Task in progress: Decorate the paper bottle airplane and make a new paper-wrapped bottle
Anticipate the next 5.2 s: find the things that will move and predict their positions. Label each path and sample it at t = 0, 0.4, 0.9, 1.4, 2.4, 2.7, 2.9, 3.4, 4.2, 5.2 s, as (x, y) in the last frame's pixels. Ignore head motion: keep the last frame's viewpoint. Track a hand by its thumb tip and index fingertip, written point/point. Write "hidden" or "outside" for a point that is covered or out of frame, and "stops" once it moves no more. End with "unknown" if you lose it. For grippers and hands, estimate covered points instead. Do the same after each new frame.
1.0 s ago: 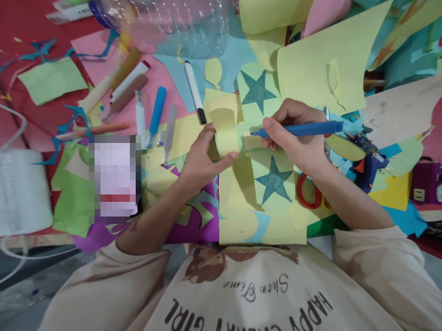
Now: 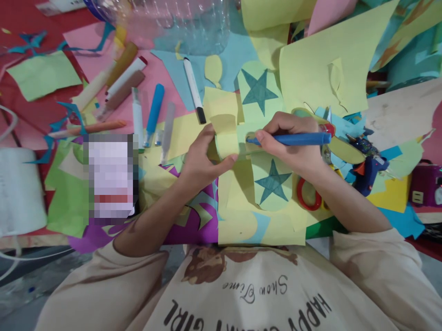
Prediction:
right hand: (251, 134)/(273, 149) (249, 135)/(275, 149) (252, 136)/(278, 148) (252, 126)/(277, 142) (260, 132)/(287, 145) (257, 132)/(281, 148) (258, 124)/(279, 144) (251, 132)/(274, 148) stops

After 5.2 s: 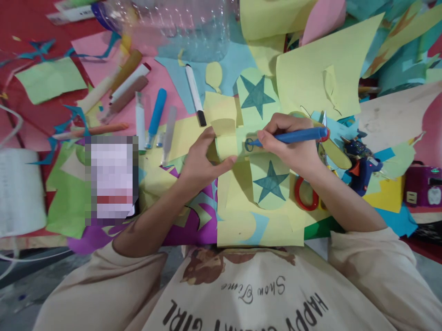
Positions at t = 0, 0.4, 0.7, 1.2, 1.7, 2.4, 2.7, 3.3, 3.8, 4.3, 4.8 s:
blue marker: (290, 138) (295, 133) (290, 135) (289, 139) (290, 135) (292, 136) (294, 135) (292, 136) (289, 140) (292, 135) (317, 126)
right hand: (250, 132)/(275, 148) (259, 129)/(277, 144) (255, 127)/(277, 145) (253, 134)/(279, 147) (258, 128)/(276, 145) (259, 128)/(276, 146) (258, 129)/(278, 145) (259, 130)/(279, 146) (259, 136)/(281, 147) (259, 127)/(279, 145) (262, 120)/(280, 133)

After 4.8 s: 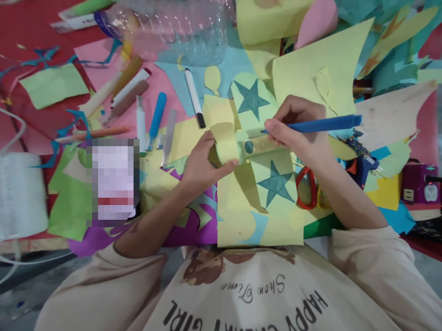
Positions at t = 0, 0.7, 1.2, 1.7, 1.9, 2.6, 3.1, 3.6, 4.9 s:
blue marker: (312, 126) (298, 128) (296, 131) (293, 134) (303, 126) (295, 132) (294, 133) (292, 134) (299, 128)
right hand: (259, 121)/(276, 133) (254, 126)/(277, 138) (257, 135)/(282, 143) (255, 139)/(279, 144) (257, 130)/(283, 140) (249, 127)/(273, 141) (249, 134)/(276, 144) (253, 139)/(277, 144) (262, 134)/(286, 140)

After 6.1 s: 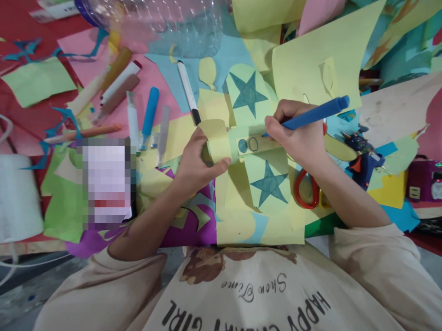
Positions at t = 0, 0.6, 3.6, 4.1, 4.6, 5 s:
blue marker: (306, 119) (307, 126) (306, 123) (322, 107) (313, 112) (309, 115)
left hand: (229, 159)/(225, 133) (225, 153)/(217, 128) (222, 154)/(218, 128) unknown
right hand: (257, 117)/(287, 131) (260, 122)/(285, 138) (260, 119)/(285, 133) (270, 115)/(293, 128) stops

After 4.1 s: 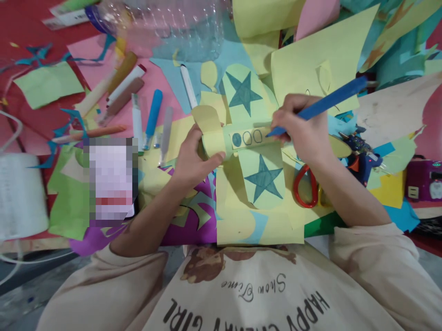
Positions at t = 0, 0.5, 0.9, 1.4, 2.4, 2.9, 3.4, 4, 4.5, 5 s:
blue marker: (318, 108) (310, 113) (306, 115) (305, 122) (305, 120) (299, 125) (299, 122) (303, 119) (307, 118) (302, 121)
right hand: (268, 115)/(291, 128) (265, 112)/(287, 129) (266, 115)/(286, 129) (259, 119)/(283, 135) (260, 110)/(282, 132) (254, 118)/(275, 137) (260, 126)/(281, 137) (261, 113)/(284, 130) (266, 118)/(287, 133) (259, 125)/(283, 135)

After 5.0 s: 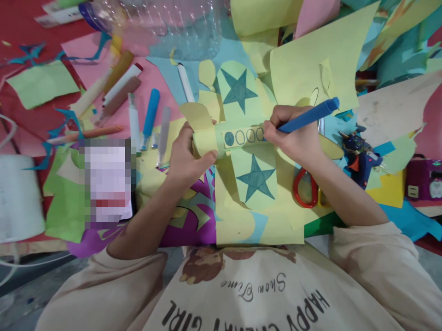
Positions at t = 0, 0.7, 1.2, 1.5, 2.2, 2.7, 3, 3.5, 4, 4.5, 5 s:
blue marker: (302, 120) (310, 112) (318, 108) (308, 117) (315, 112) (304, 120) (304, 120) (313, 110) (312, 111) (310, 115) (347, 97)
left hand: (216, 150)/(211, 124) (206, 154)/(206, 124) (206, 151)/(204, 124) stops
right hand: (258, 124)/(282, 135) (261, 107)/(285, 127) (272, 109)/(291, 127) (257, 120)/(283, 132) (269, 104)/(288, 126) (258, 112)/(281, 131) (260, 119)/(282, 134) (261, 116)/(284, 130) (272, 109)/(291, 126) (261, 117)/(289, 132) (306, 79)/(293, 115)

